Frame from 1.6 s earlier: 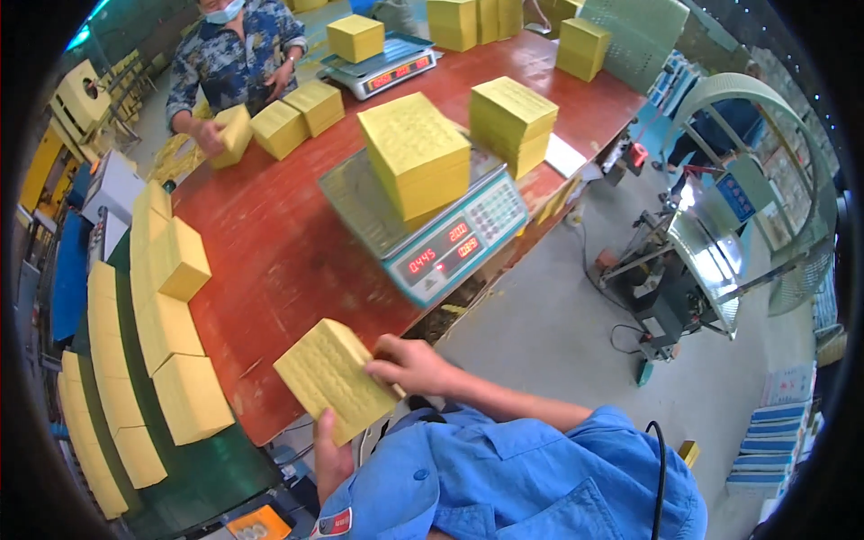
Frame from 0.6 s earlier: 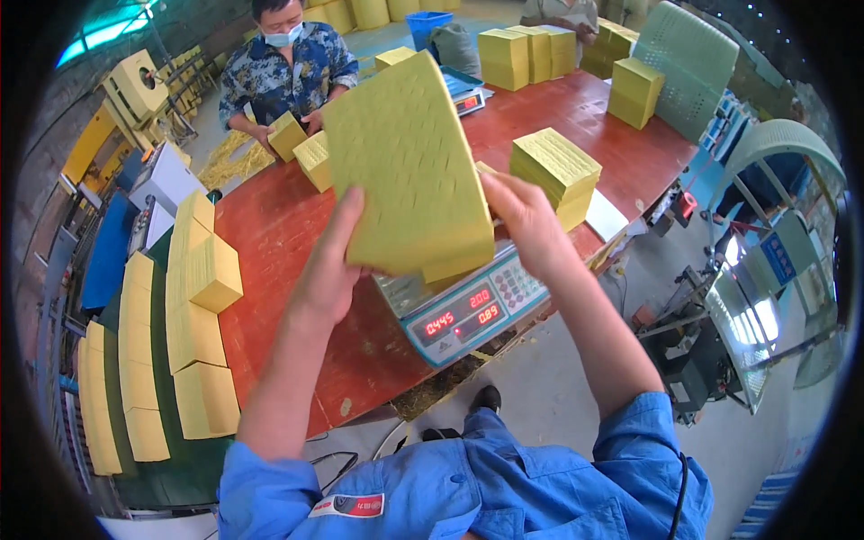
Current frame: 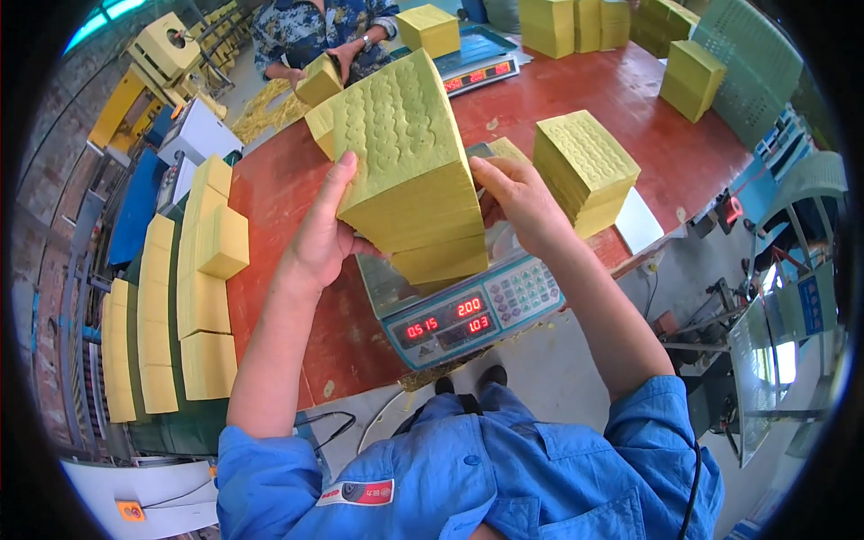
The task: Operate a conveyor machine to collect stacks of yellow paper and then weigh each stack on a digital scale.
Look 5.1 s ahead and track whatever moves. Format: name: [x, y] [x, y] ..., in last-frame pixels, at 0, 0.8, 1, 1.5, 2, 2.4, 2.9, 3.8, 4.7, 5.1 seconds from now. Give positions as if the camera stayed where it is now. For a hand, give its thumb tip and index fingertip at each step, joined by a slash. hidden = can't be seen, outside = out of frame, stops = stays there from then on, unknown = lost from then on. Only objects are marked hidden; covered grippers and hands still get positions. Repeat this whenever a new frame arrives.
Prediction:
stack of yellow paper: [405, 155] [420, 155] [430, 148] [409, 159] stops
stack of yellow paper: [443, 261] [445, 246] [451, 236] [441, 238] stops
left hand: [344, 151]/[384, 161] [367, 184]/[393, 172] [380, 165]/[407, 155] [282, 249]/[314, 218] [295, 251]/[333, 222] [301, 250]/[339, 221] [313, 249]/[349, 218] [331, 242]/[349, 210] [310, 266]/[331, 254] [311, 257]/[331, 251]
right hand: [473, 159]/[459, 184] [487, 160]/[469, 151] [476, 154]/[457, 155] [563, 217]/[525, 185] [572, 262]/[532, 223] [573, 268]/[534, 232] [578, 286]/[538, 250] [520, 299]/[483, 280] [687, 511]/[742, 490] [538, 337]/[506, 307]

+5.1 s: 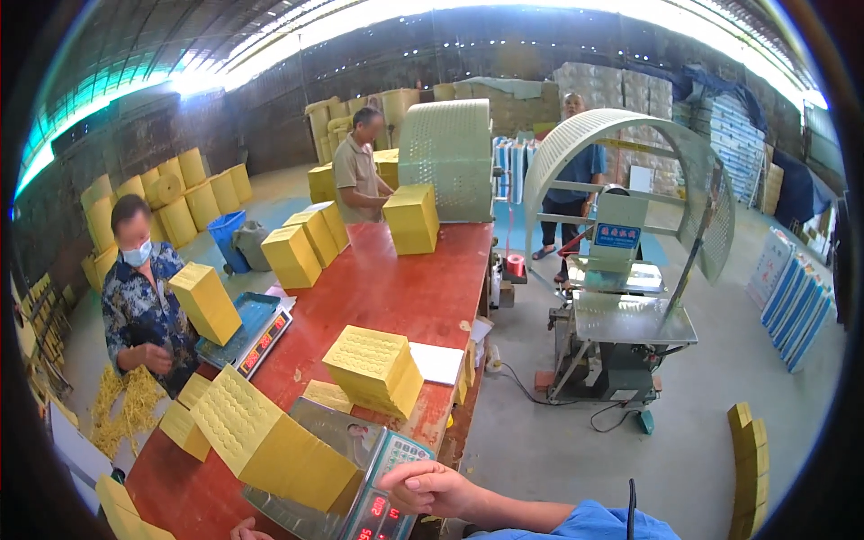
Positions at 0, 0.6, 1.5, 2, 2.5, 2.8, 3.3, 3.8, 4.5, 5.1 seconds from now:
stack of yellow paper: [251, 432] [251, 432] [251, 432] [251, 432] [251, 432] [251, 432] [279, 449] [289, 450] [307, 457] [300, 465]
stack of yellow paper: [319, 475] [319, 475] [319, 475] [319, 475] [319, 475] [319, 475] [332, 492] [347, 491] [361, 502] [371, 509]
left hand: [247, 532]/[257, 522] [257, 533]/[271, 527] [249, 521]/[259, 513] outside/[251, 539] [229, 536]/[233, 523] [178, 465]/[175, 450] [243, 446]/[233, 416] [246, 458]/[225, 411] [248, 464]/[274, 455] [253, 459]/[288, 459]
right hand: [414, 483]/[380, 483] [427, 500]/[393, 505] [414, 500]/[393, 506] [416, 467]/[402, 482] [405, 464]/[393, 480] [331, 407]/[317, 403] [298, 428]/[289, 433] [381, 465]/[373, 456] [390, 498]/[376, 487] [389, 485]/[371, 492]

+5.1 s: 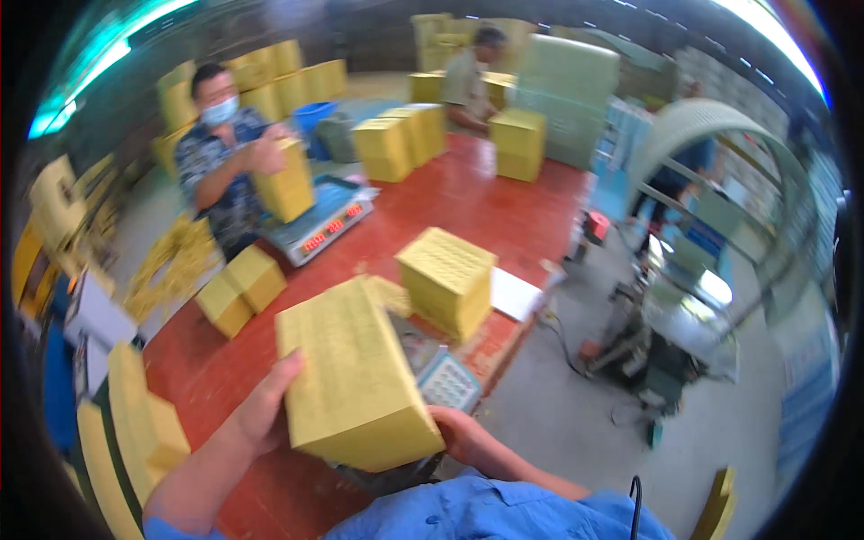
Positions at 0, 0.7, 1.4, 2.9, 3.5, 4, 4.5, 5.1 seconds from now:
stack of yellow paper: [346, 371] [491, 364] [537, 295] [511, 188] [508, 182] [501, 171] [502, 163] [490, 160]
stack of yellow paper: [402, 435] [537, 388] [575, 310] [539, 219] [530, 213] [525, 199] [527, 187] [516, 184]
left hand: [296, 357]/[334, 362] [490, 342]/[493, 345] [551, 271]/[542, 282] [522, 168]/[502, 174] [533, 202]/[527, 164] [524, 190]/[521, 153] [525, 179]/[522, 143] [514, 174]/[511, 140]
right hand: [426, 411]/[404, 413] [548, 383]/[519, 391] [585, 305]/[562, 306] [547, 202]/[543, 201] [526, 244]/[525, 242] [521, 219]/[523, 224] [525, 206]/[532, 212] [512, 202]/[516, 210]

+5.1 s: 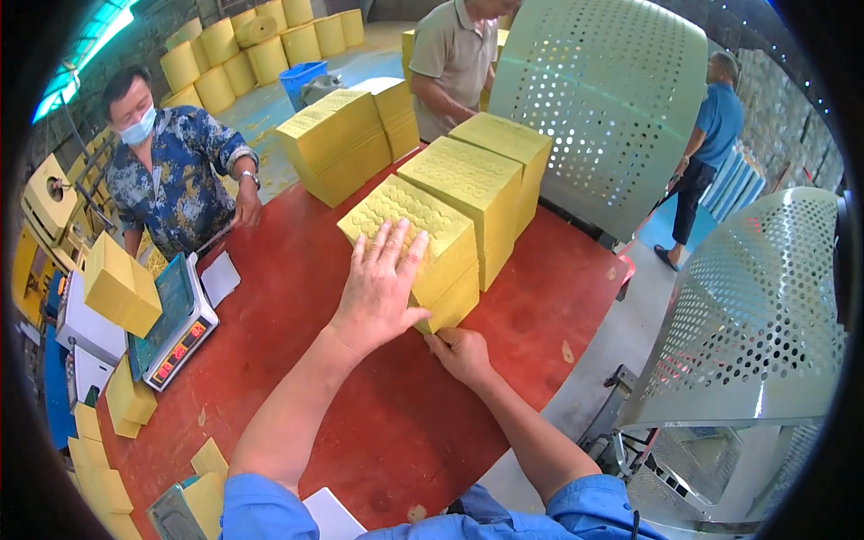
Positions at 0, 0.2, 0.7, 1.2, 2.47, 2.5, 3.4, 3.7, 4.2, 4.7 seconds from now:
stack of yellow paper: [409, 240] [413, 242] [417, 231] [420, 232] [439, 224] stops
stack of yellow paper: [450, 300] [452, 297] [455, 297] [392, 288] [419, 296] stops
stack of yellow paper: [112, 492] [112, 492] [112, 492] [112, 492] [112, 492] [112, 492] [112, 492] [113, 491] [126, 481] [124, 484]
left hand: [423, 312]/[424, 235] [428, 309]/[430, 233] [435, 298]/[430, 225] [474, 319]/[448, 243] unknown
right hand: [429, 340]/[440, 348] [433, 337]/[443, 347] [435, 333]/[446, 342] [449, 329]/[452, 339] unknown

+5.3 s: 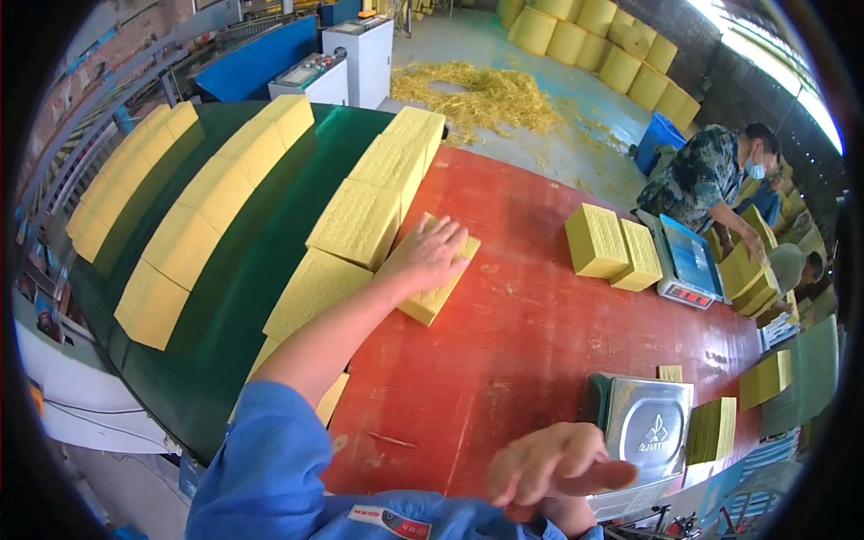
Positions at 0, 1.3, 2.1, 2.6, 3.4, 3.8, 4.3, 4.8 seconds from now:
stack of yellow paper: [432, 270] [469, 449] [481, 481] [476, 465] [478, 499] [459, 509] outside [676, 432]
left hand: [464, 257]/[459, 224] [494, 441]/[485, 397] [415, 509]/[399, 483] [466, 487]/[465, 456] [487, 512]/[494, 479] [469, 539]/[476, 509] outside/[551, 523] [652, 434]/[658, 416]
right hand: [647, 453]/[578, 471] outside outside [488, 453]/[506, 425] [496, 508]/[487, 501] [480, 514]/[462, 508] outside [709, 444]/[718, 427]

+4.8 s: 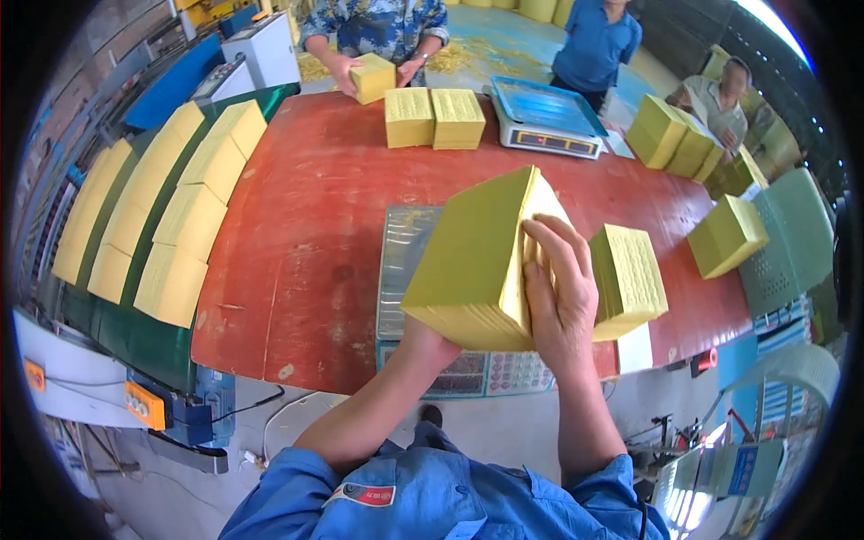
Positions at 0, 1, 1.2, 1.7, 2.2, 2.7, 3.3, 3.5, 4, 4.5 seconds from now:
stack of yellow paper: [486, 263] [460, 255] [463, 256] [464, 263] [463, 251] stops
stack of yellow paper: [170, 285] [170, 285] [170, 285] [170, 285] [170, 285] [179, 283] [226, 317] [258, 343] [276, 359] [285, 371]
left hand: [442, 267]/[463, 251] [434, 287]/[432, 274] [437, 291]/[436, 276] [419, 298]/[419, 269] [170, 355]/[157, 326] [161, 277]/[172, 273] [210, 311]/[232, 296] [250, 337]/[276, 312] [234, 383]/[231, 362] [257, 386]/[264, 361]
right hand: [533, 267]/[527, 233] [442, 213]/[439, 202] [438, 212]/[437, 197] [428, 213]/[428, 184] [199, 348]/[170, 310] [197, 271]/[203, 249] [246, 319]/[254, 294] [264, 325]/[261, 286] [292, 358]/[301, 330] [296, 384]/[314, 358]

